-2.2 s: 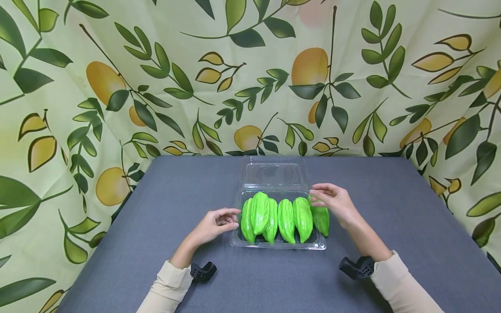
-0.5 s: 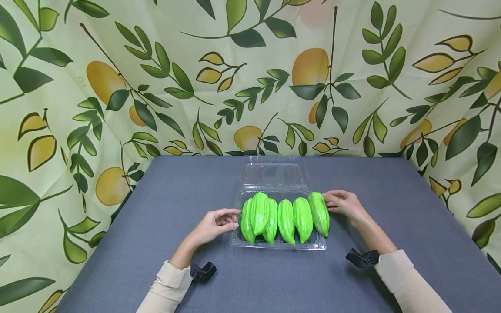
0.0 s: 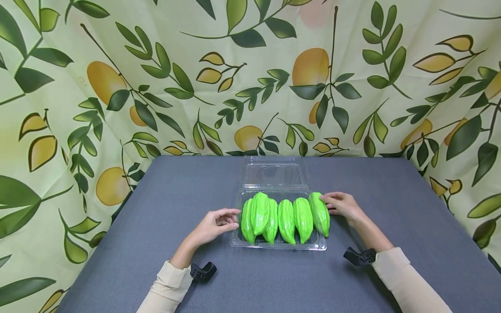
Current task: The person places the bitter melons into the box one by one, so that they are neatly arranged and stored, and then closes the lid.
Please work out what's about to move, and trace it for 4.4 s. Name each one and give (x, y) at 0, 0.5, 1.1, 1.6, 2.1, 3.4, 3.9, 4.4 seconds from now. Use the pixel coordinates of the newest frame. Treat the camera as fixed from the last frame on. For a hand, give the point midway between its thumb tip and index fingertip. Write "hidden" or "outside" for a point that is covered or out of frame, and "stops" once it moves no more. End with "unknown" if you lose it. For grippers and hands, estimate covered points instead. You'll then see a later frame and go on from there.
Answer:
green bitter melon: (319, 213) (320, 213) (323, 212) (325, 210) (329, 208) (321, 209) (311, 212) (303, 212)
right hand: (326, 198) (324, 198) (329, 197) (333, 195) (337, 191) (327, 190) (317, 192) (310, 192)

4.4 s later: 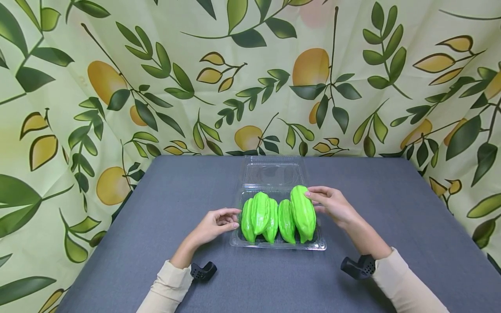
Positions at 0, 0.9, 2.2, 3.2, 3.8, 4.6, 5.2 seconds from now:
green bitter melon: (303, 211) (291, 212) (282, 211) stops
left hand: (241, 221) (241, 221) (241, 221) (241, 221) (232, 204) (232, 184) (240, 179)
right hand: (310, 192) (297, 193) (289, 194) (294, 191) (311, 183) (317, 182) (313, 181)

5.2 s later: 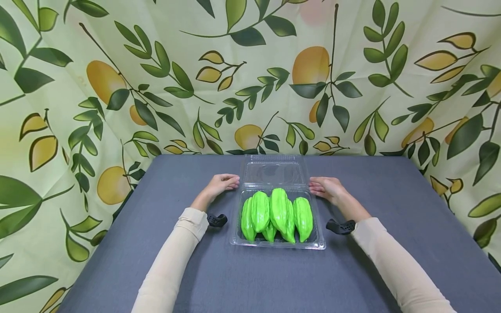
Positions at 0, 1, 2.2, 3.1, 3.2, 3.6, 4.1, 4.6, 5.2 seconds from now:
clear plastic clamshell box: (276, 205) (280, 204) (280, 196) (281, 194) (281, 194) (281, 194) (281, 197) (282, 199) (283, 204)
left hand: (240, 178) (245, 178) (245, 177) (244, 173) (243, 171) (242, 167) (241, 166) (241, 173) (240, 181)
right hand: (313, 180) (315, 179) (317, 177) (318, 179) (318, 179) (319, 180) (319, 182) (321, 182) (328, 183)

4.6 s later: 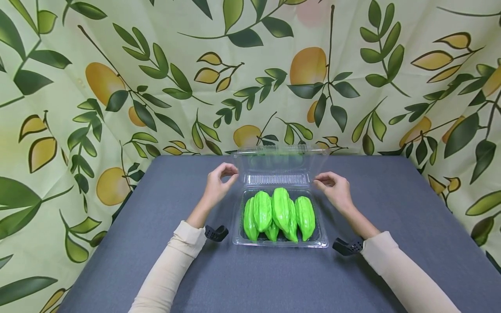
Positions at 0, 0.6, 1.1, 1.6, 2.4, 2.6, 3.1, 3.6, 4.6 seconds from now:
left hand: (239, 173) (238, 181) (238, 187) (231, 182) (237, 185) (239, 188) (240, 198) (243, 205) (245, 215)
right hand: (319, 181) (326, 182) (332, 182) (334, 182) (334, 189) (334, 191) (334, 200) (334, 209) (330, 223)

